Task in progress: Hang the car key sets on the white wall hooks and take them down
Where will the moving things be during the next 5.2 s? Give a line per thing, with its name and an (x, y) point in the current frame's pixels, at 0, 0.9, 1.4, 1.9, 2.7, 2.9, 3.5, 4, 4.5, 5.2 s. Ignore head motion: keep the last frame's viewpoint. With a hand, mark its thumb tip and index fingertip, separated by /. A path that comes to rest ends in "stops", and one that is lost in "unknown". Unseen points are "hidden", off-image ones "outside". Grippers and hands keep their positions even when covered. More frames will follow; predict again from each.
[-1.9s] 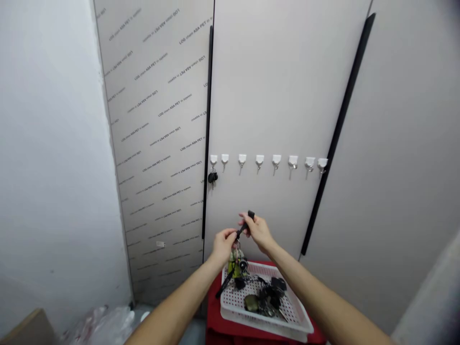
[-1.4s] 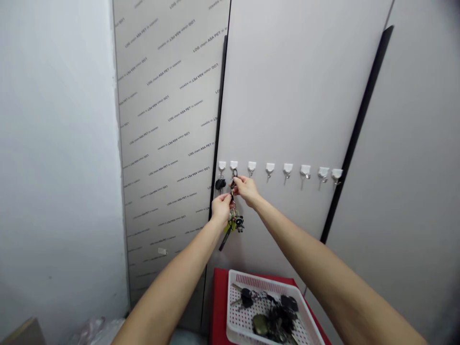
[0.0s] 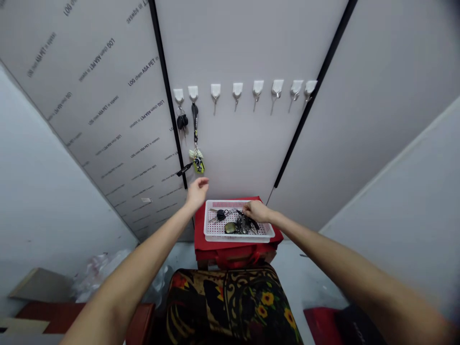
black key bunch on large ring: (246, 213) (215, 126) (216, 119) stops
black keys with silver clip: (221, 215) (221, 215) (221, 215) (221, 215) (225, 214) (225, 213) (227, 170) (234, 115) (235, 127) (235, 129)
left hand: (208, 186)/(210, 181) (216, 130)/(218, 128) (211, 131)/(209, 127) (213, 173)/(213, 168) (223, 220)/(226, 209) (222, 221)/(225, 209) (226, 167)/(230, 170) (236, 124)/(233, 121) (237, 136)/(232, 131) (238, 205)/(238, 199)
right hand: (245, 212)/(246, 216) (220, 112)/(217, 116) (219, 105)/(217, 108) (229, 203)/(226, 204) (236, 216)/(234, 215) (235, 213)/(233, 213) (231, 157)/(232, 153) (236, 105)/(240, 100) (241, 117)/(242, 111) (255, 222)/(253, 220)

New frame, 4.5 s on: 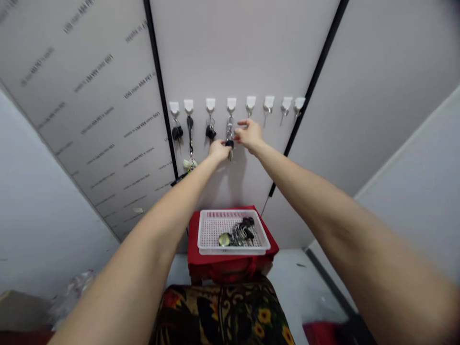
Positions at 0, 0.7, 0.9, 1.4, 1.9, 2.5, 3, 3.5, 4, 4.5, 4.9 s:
fanned black-headed key bunch: hidden (245, 227) (242, 223) (240, 204) (241, 203) (241, 182) (250, 123) (248, 127) stops
black keys with metal chain clasp: hidden hidden hidden hidden hidden (243, 235) (243, 235) (243, 235) (242, 231) (239, 225) (243, 216)
left hand: (231, 149)/(227, 144) (232, 218)/(233, 211) (235, 228)/(240, 219) (241, 210)/(241, 206) (238, 204)/(238, 201) (243, 173)/(246, 175) (248, 131)/(246, 121) (243, 146)/(239, 136) (229, 229)/(230, 223) (235, 239)/(236, 228) (236, 223)/(238, 214)
right hand: (234, 131)/(236, 126) (250, 236)/(248, 233) (247, 227)/(246, 226) (246, 208)/(245, 206) (245, 201)/(243, 203) (247, 178)/(243, 180) (257, 112)/(255, 115) (258, 122)/(256, 123) (247, 234)/(239, 229) (243, 224)/(242, 226) (246, 213)/(246, 213)

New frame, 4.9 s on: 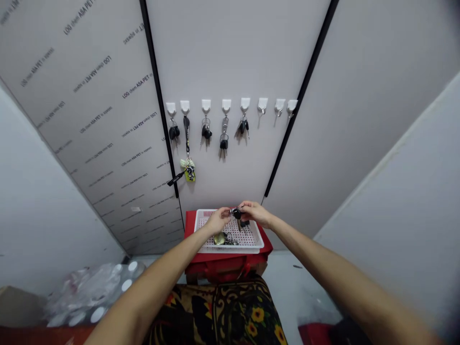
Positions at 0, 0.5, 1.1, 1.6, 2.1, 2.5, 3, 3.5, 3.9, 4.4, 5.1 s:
black keys with metal chain clasp: (236, 214) (242, 209) (266, 142) (259, 142) stops
key bunch with round brass fob: (221, 239) (221, 239) (221, 239) (221, 239) (222, 241) (227, 239) (237, 218) (248, 202) (276, 145) (273, 131) (272, 138)
left hand: (231, 220)/(233, 212) (237, 198)/(236, 199) (238, 176)/(244, 163) (236, 184)/(240, 174) (219, 236)/(223, 230) (221, 241)/(222, 235) (229, 212)/(231, 209) (244, 196)/(245, 190) (273, 156)/(274, 147) (264, 154)/(263, 145) (239, 197)/(239, 190)
right hand: (239, 211)/(240, 211) (246, 201)/(242, 200) (266, 131)/(262, 140) (257, 128)/(255, 134) (249, 182)/(246, 178) (233, 234)/(233, 238) (238, 209)/(239, 211) (253, 185)/(252, 190) (286, 125)/(285, 129) (283, 112)/(284, 113) (256, 197)/(251, 196)

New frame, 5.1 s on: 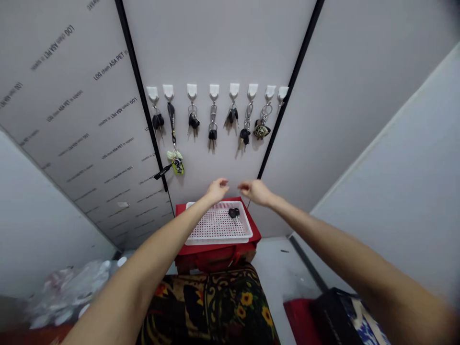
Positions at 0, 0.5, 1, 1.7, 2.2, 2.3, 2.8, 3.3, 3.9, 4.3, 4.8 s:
black key set on small ring: (158, 122) (158, 122) (158, 122) (158, 122) (158, 122) (158, 122) (158, 122) (158, 122) (156, 114) (155, 99) (154, 107)
lanyard key set with neon yellow fob: (176, 159) (176, 159) (176, 159) (176, 159) (176, 159) (176, 159) (176, 159) (176, 159) (170, 159) (160, 139) (152, 140)
black key bunch on large ring: (193, 121) (193, 121) (193, 121) (193, 121) (193, 121) (193, 121) (193, 121) (193, 121) (192, 113) (187, 119) (197, 134)
compact black fob key set: (234, 212) (232, 212) (249, 172) (280, 114) (277, 118) stops
left hand: (228, 188)/(228, 181) (222, 207)/(223, 202) (248, 174)/(249, 166) (255, 158)/(255, 150) (219, 171)/(218, 162) (210, 174)/(206, 162) (191, 125)/(160, 81) (164, 129)/(152, 116) (162, 121)/(163, 118) (146, 94)/(146, 92) (147, 105)/(145, 105)
right hand: (245, 189)/(239, 188) (233, 209)/(234, 212) (254, 163)/(252, 167) (284, 103)/(283, 107) (253, 150)/(248, 144) (232, 174)/(225, 160) (201, 128)/(227, 76) (193, 113)/(195, 109) (193, 100)/(192, 107) (186, 102)/(187, 108) (195, 117)/(198, 123)

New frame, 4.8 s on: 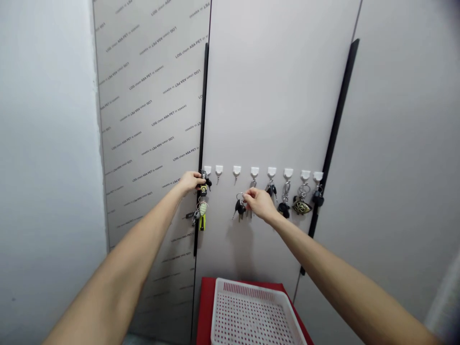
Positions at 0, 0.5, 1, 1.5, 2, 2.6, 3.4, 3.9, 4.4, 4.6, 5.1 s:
black key set on small ring: (208, 181) (214, 178) (211, 180) (207, 180) (225, 211) (253, 258) hidden hidden hidden hidden hidden
lanyard key set with neon yellow fob: (202, 207) (205, 203) (203, 209) (198, 206) (220, 240) (251, 293) (241, 318) (244, 313) stops
black key bunch on large ring: (240, 206) (245, 213) (216, 199) (210, 199) (210, 202) (257, 278) (248, 332) hidden hidden hidden hidden
black keys with silver clip: (252, 188) (252, 188) (252, 188) (252, 188) (252, 188) (252, 188) (252, 188) (252, 188) (258, 194) (259, 187) (263, 187)
right hand: (244, 195)/(245, 200) (250, 201)/(249, 207) (217, 187)/(215, 189) (211, 188)/(206, 187) (214, 193)/(212, 194) (253, 262)/(254, 269) (253, 308)/(250, 316) (276, 192)/(277, 187) (273, 193)/(274, 195) (277, 189)/(277, 191) (274, 193)/(273, 197)

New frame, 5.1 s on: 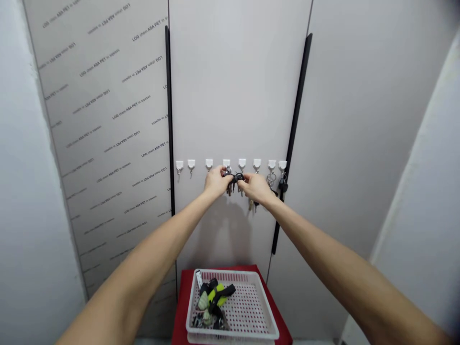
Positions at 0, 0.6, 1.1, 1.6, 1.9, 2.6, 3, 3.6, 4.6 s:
black keys with silver clip: (229, 178) (234, 284) (241, 286) hidden hidden hidden hidden hidden hidden
fanned black-headed key bunch: (239, 179) (242, 281) (245, 293) (245, 293) (245, 293) (245, 293) hidden hidden hidden
black keys with metal chain clasp: (254, 202) (254, 202) (254, 202) (257, 190) (264, 183) (247, 260) (242, 298) hidden hidden
key bunch with round brass fob: (272, 189) (272, 189) (272, 189) (267, 191) (272, 181) (252, 262) (247, 304) (257, 315) (257, 315)
compact black fob key set: (283, 186) (283, 186) (283, 186) (283, 186) (283, 186) (283, 186) (283, 186) (286, 181) (257, 245)
left hand: (231, 177)/(227, 171) (230, 281)/(234, 274) (245, 263)/(242, 259) (260, 189)/(258, 191) (265, 173)/(264, 175) (250, 247)/(250, 252) (246, 295)/(246, 301) (239, 306)/(244, 311) (223, 293)/(225, 295)
right hand: (240, 183)/(241, 187) (246, 285)/(243, 284) (265, 227)/(261, 225) (271, 185)/(271, 187) (279, 173)/(277, 176) (256, 253)/(252, 256) (253, 302)/(246, 302) (283, 182)/(289, 179) (259, 244)/(257, 240)

